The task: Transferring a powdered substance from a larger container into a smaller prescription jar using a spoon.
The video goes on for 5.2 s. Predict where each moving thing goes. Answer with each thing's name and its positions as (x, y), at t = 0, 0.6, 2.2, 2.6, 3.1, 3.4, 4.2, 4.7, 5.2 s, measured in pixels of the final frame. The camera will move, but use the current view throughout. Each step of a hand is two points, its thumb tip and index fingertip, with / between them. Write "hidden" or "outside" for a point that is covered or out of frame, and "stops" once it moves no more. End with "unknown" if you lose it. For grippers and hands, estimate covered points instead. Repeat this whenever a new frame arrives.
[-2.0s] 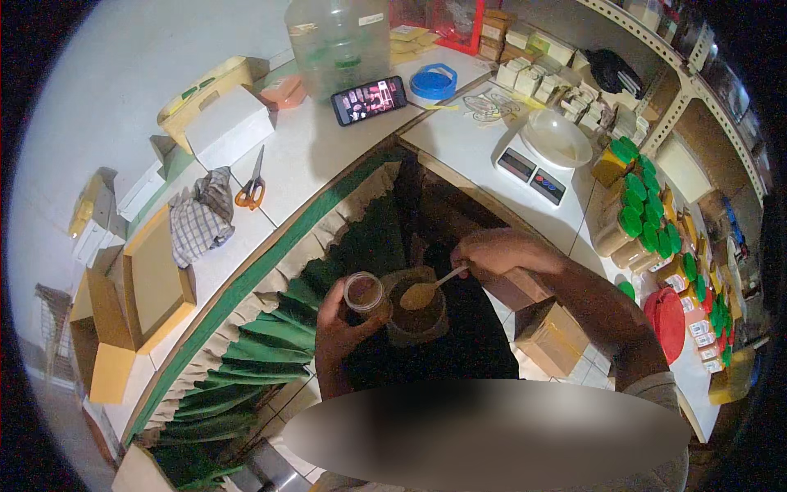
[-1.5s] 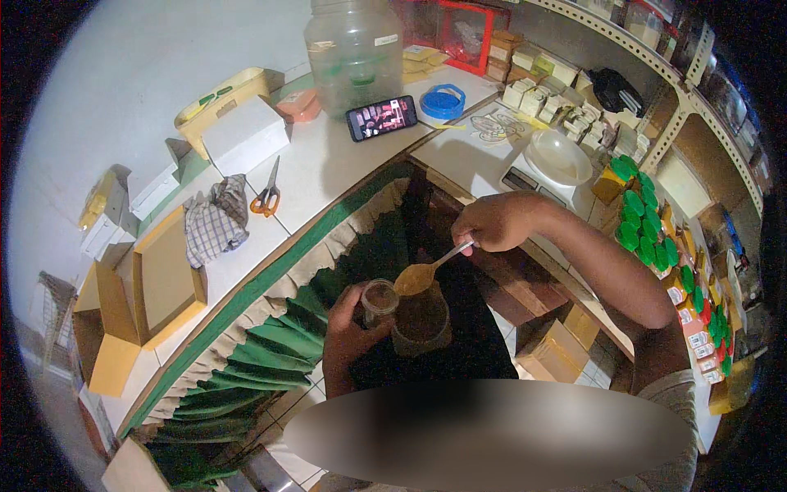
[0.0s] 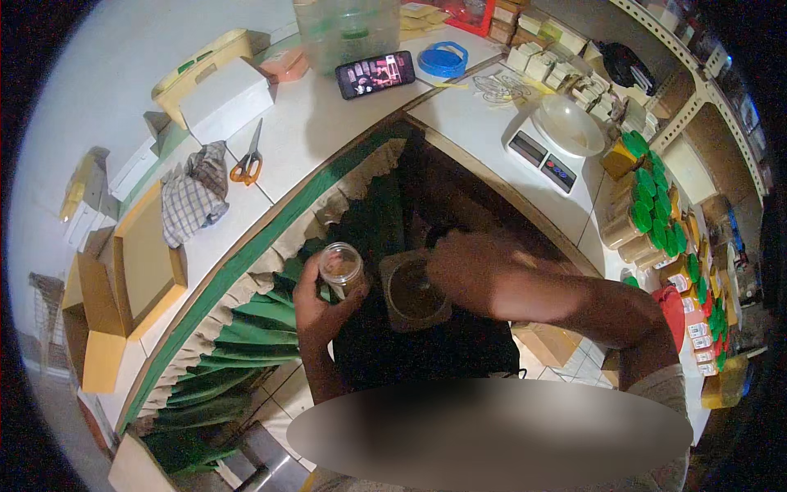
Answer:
small clear jar: (342, 269) (349, 276) (360, 281) (371, 278) (376, 275) (359, 273) (421, 278) (417, 275) (344, 271)
metal spoon: (422, 284) hidden (422, 295) (432, 298) (435, 294) (439, 273) hidden hidden (433, 290)
left hand: (368, 287)/(343, 255) (371, 293)/(344, 260) (385, 300)/(361, 262) (398, 297)/(373, 261) (402, 292)/(377, 258) (386, 288)/(362, 258) (440, 296)/(420, 254) (436, 295)/(413, 256) (372, 291)/(343, 255)
right hand: (456, 279)/(456, 272) (413, 298)/(404, 288) (450, 288)/(443, 285) (471, 288)/(466, 291) (469, 282)/(469, 288) (480, 262)/(478, 267) (461, 274)/(460, 267) (455, 276)/(460, 262) (463, 296)/(458, 287)

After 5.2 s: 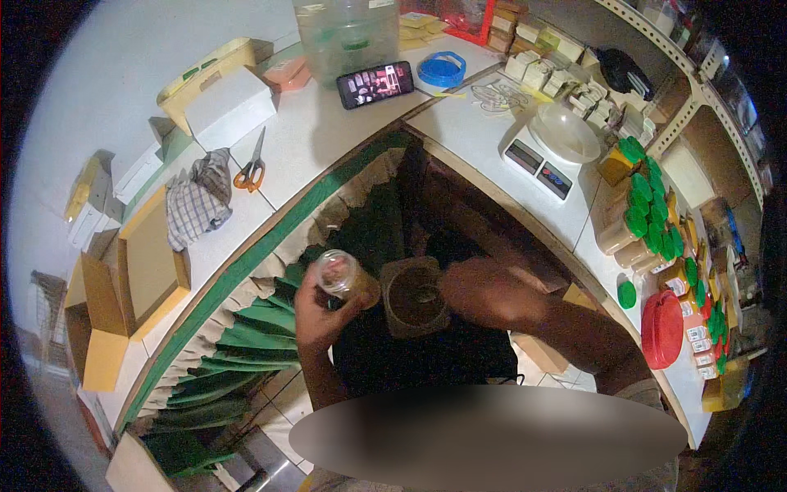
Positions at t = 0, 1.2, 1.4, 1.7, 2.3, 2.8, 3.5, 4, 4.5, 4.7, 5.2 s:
small clear jar: (342, 277) (351, 283) (351, 286) (356, 283) (363, 281) (363, 282) (360, 279) (383, 286) (397, 283) (405, 287) (418, 276)
metal spoon: (429, 295) hidden hidden (421, 303) (429, 298) (427, 305) (436, 272) (426, 254) (425, 263) (425, 268) (423, 279)
left hand: (369, 296)/(341, 261) (381, 305)/(355, 267) (380, 307)/(354, 270) (383, 305)/(359, 268) (390, 303)/(367, 265) (385, 304)/(364, 267) (384, 300)/(362, 265) (399, 299)/(381, 259) (421, 301)/(402, 261) (426, 302)/(408, 263) (434, 294)/(417, 254)
right hand: (459, 301)/(454, 292) (402, 302)/(395, 293) (411, 308)/(405, 297) (428, 303)/(420, 293) (469, 293)/(456, 289) (464, 297)/(456, 297) (477, 258)/(469, 261) (475, 230)/(469, 237) (437, 285)/(438, 273) (430, 306)/(423, 291) (465, 281)/(454, 257)

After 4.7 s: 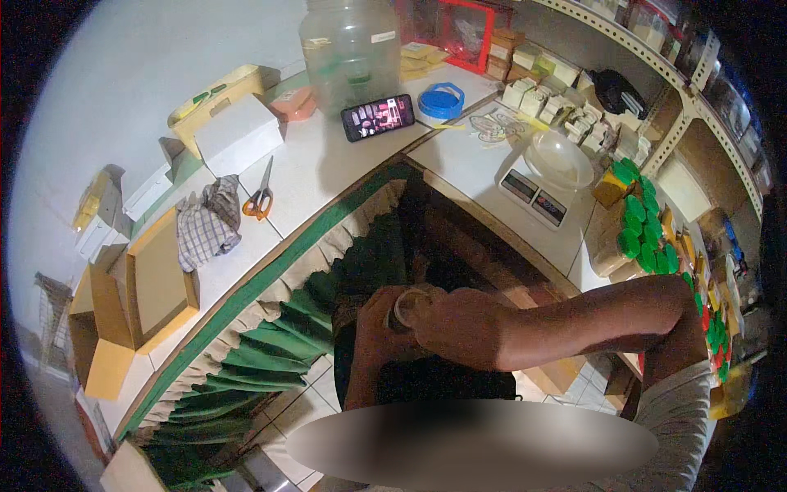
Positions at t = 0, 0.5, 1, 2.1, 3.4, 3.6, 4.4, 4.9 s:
small clear jar: (407, 312) (420, 302) (421, 276) (449, 270) (441, 307) (436, 307) (422, 298) (418, 302)
metal spoon: (425, 294) (424, 305) (427, 272) (476, 262) (452, 302) (445, 304) (446, 284) (435, 294)
left hand: (427, 327)/(411, 290) (435, 319)/(419, 281) (446, 290)/(420, 252) (475, 300)/(453, 246) (458, 334)/(453, 282) (458, 333)/(447, 277) (449, 331)/(436, 271) (442, 327)/(431, 281)
right hand: (430, 330)/(424, 316) (462, 307)/(452, 285) (470, 270)/(461, 245) (505, 245)/(499, 231) (497, 285)/(480, 282) (487, 290)/(472, 284) (499, 255)/(488, 247) (478, 265)/(466, 259)

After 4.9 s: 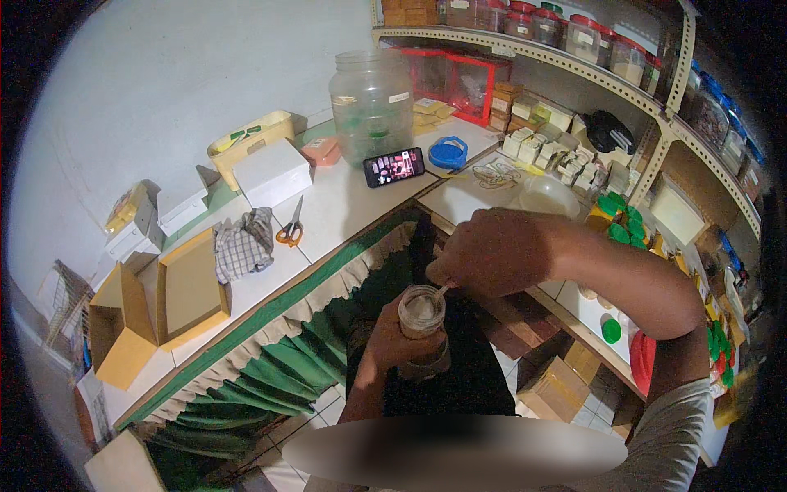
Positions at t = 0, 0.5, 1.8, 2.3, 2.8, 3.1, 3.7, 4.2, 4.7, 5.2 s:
small clear jar: (422, 316) (428, 330) (419, 319) (424, 333) (425, 322) (422, 313) (427, 317) (420, 313) (425, 311) (431, 322)
metal spoon: (434, 299) (430, 317) (434, 301) (427, 321) (431, 299) (437, 288) (441, 300) (423, 300) (428, 288) (444, 302)
left hand: (442, 337)/(433, 300) (448, 349)/(441, 310) (441, 340)/(427, 298) (442, 353)/(432, 311) (442, 350)/(427, 300) (442, 342)/(415, 288) (449, 333)/(431, 298) (442, 330)/(427, 298) (439, 339)/(425, 294) (450, 345)/(438, 304)
right hand: (466, 276)/(457, 273) (465, 301)/(436, 307) (477, 281)/(457, 275) (456, 298)/(427, 305) (474, 285)/(460, 276) (480, 268)/(470, 262) (474, 284)/(467, 280) (466, 288)/(448, 286) (461, 274)/(457, 262) (469, 283)/(468, 279)

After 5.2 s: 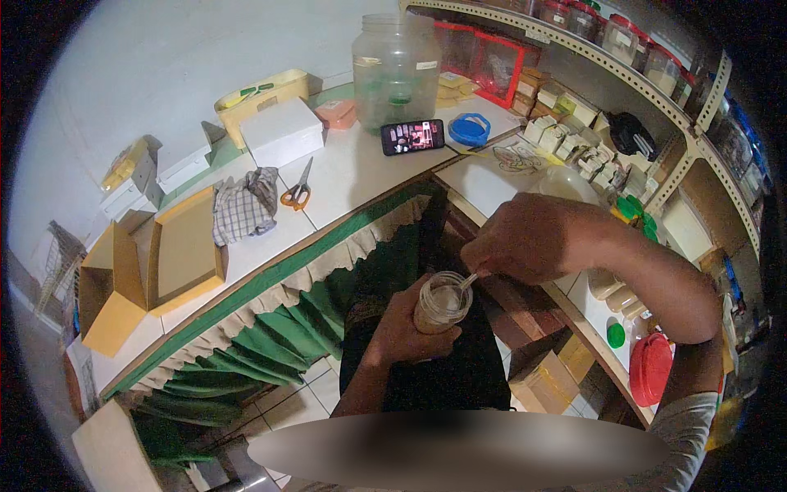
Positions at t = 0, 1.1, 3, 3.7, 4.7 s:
small clear jar: (441, 305) (432, 290) (436, 318) (404, 302) (359, 300)
metal spoon: (462, 287) (453, 259) (445, 302) (428, 257) hidden
left hand: (459, 332)/(450, 287) (451, 330)/(434, 268) (453, 349)/(449, 305) (426, 321)/(408, 284) (388, 317)/(369, 291)
right hand: (491, 269)/(490, 264) (499, 239)/(492, 228) (477, 281)/(472, 276) (472, 279)/(473, 267) (415, 338)/(411, 329)

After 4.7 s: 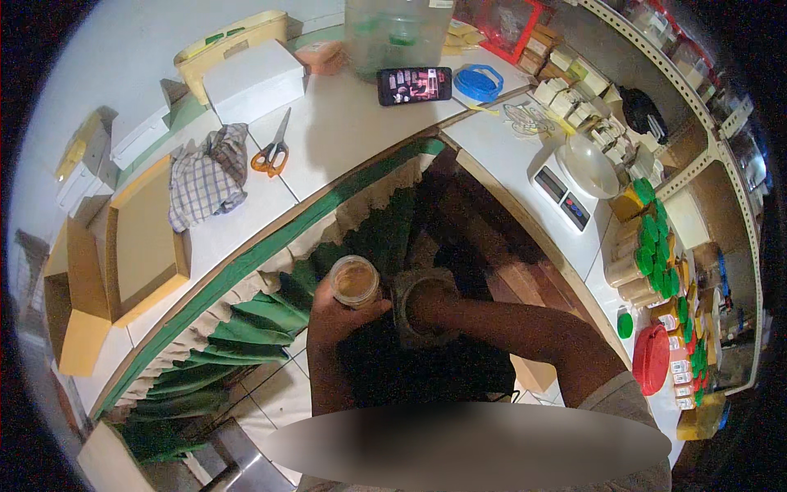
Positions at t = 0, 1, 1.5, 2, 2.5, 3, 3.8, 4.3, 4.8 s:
small clear jar: (355, 283) (370, 283) (375, 285) (383, 284) (387, 286) (399, 293) (424, 282) (384, 271) (371, 277)
metal spoon: hidden hidden (440, 319) (445, 308) (459, 283) (438, 279) (456, 284) (467, 288) hidden
left hand: (392, 305)/(367, 271) (401, 311)/(382, 272) (404, 312)/(384, 273) (410, 309)/(390, 270) (403, 307)/(391, 271) (411, 313)/(406, 271) (448, 308)/(431, 265) (408, 292)/(386, 257) (395, 296)/(373, 262)
right hand: (412, 313)/(407, 301) (440, 325)/(431, 311) (467, 325)/(458, 309) (471, 304)/(465, 303) (500, 278)/(495, 275) (474, 267)/(464, 258) (474, 298)/(469, 276) (497, 294)/(490, 280) unknown

